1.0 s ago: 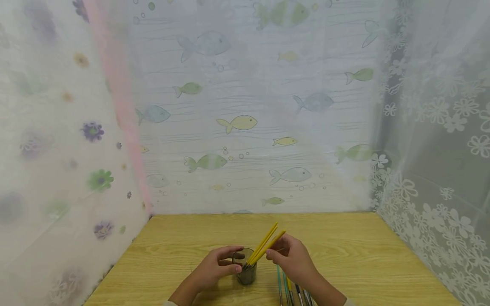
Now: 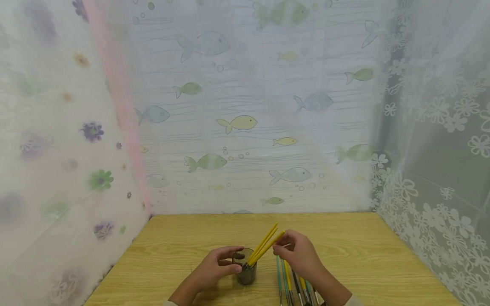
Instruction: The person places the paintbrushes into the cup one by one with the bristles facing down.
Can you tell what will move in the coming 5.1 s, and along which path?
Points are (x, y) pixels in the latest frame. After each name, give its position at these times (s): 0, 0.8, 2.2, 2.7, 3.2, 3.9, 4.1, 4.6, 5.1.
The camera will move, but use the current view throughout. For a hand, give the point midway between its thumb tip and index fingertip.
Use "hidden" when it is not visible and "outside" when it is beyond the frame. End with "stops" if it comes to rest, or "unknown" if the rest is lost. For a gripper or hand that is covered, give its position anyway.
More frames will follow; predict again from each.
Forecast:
right hand: (271, 245) (284, 238) (302, 245) (304, 249) (301, 256) (298, 263) (298, 264) (300, 263) (301, 260)

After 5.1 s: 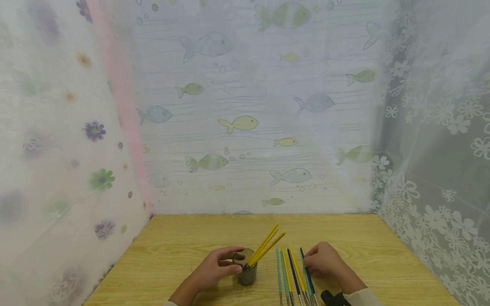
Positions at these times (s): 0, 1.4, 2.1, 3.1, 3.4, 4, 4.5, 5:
dark purple paintbrush: (309, 276) (296, 259) (288, 246) (280, 239) (277, 238) (274, 240) (265, 246) (261, 251)
right hand: (302, 261) (292, 243) (287, 233) (285, 230) (283, 231) (279, 234) (269, 243) (265, 249)

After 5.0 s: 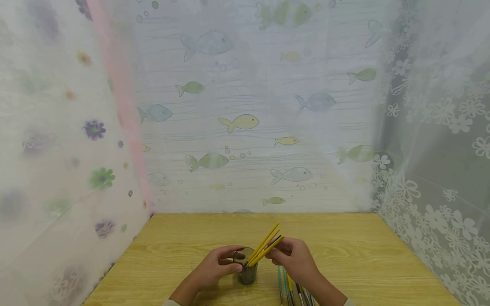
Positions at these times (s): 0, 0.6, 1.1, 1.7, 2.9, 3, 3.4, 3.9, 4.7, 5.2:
dark purple paintbrush: (263, 252) (262, 252) (245, 237) stops
right hand: (265, 248) (265, 248) (270, 243) (273, 240) (294, 229) (297, 230) (301, 243) (308, 254) (304, 266) (300, 265)

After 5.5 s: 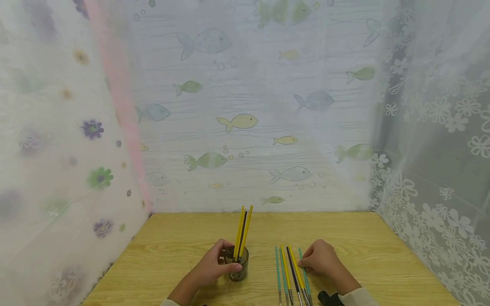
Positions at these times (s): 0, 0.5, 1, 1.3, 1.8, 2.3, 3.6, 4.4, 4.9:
teal paintbrush: (305, 275) (307, 275) (308, 274) (310, 269) (308, 261) (304, 255) (296, 232) (284, 229) (273, 238)
right hand: (298, 264) (300, 264) (301, 258) (303, 254) (301, 246) (296, 238) (291, 219) (288, 224) (276, 235)

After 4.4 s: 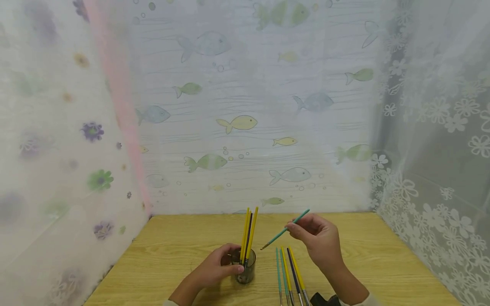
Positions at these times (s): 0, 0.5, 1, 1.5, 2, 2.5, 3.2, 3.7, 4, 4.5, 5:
teal paintbrush: (285, 229) (273, 240) (266, 247) (260, 253) (258, 256) (260, 253) (262, 252) (257, 246) stops
right hand: (289, 224) (276, 236) (268, 245) (262, 250) (260, 253) (263, 247) (268, 244) (277, 235) (280, 234) (287, 234) (297, 238)

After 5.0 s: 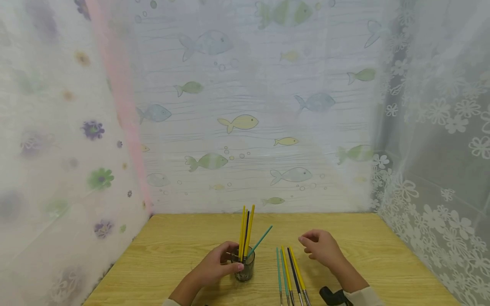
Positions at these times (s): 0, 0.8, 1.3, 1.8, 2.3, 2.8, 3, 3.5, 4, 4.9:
yellow paintbrush with wide dark bristles: (300, 277) (300, 277) (300, 278) (299, 276) (299, 276) (301, 273) (302, 268) (304, 251) (299, 245) (290, 231)
right hand: (297, 238) (298, 257) (294, 263) (292, 267) (293, 267) (296, 259) (297, 254) (300, 239) (298, 230) (294, 222)

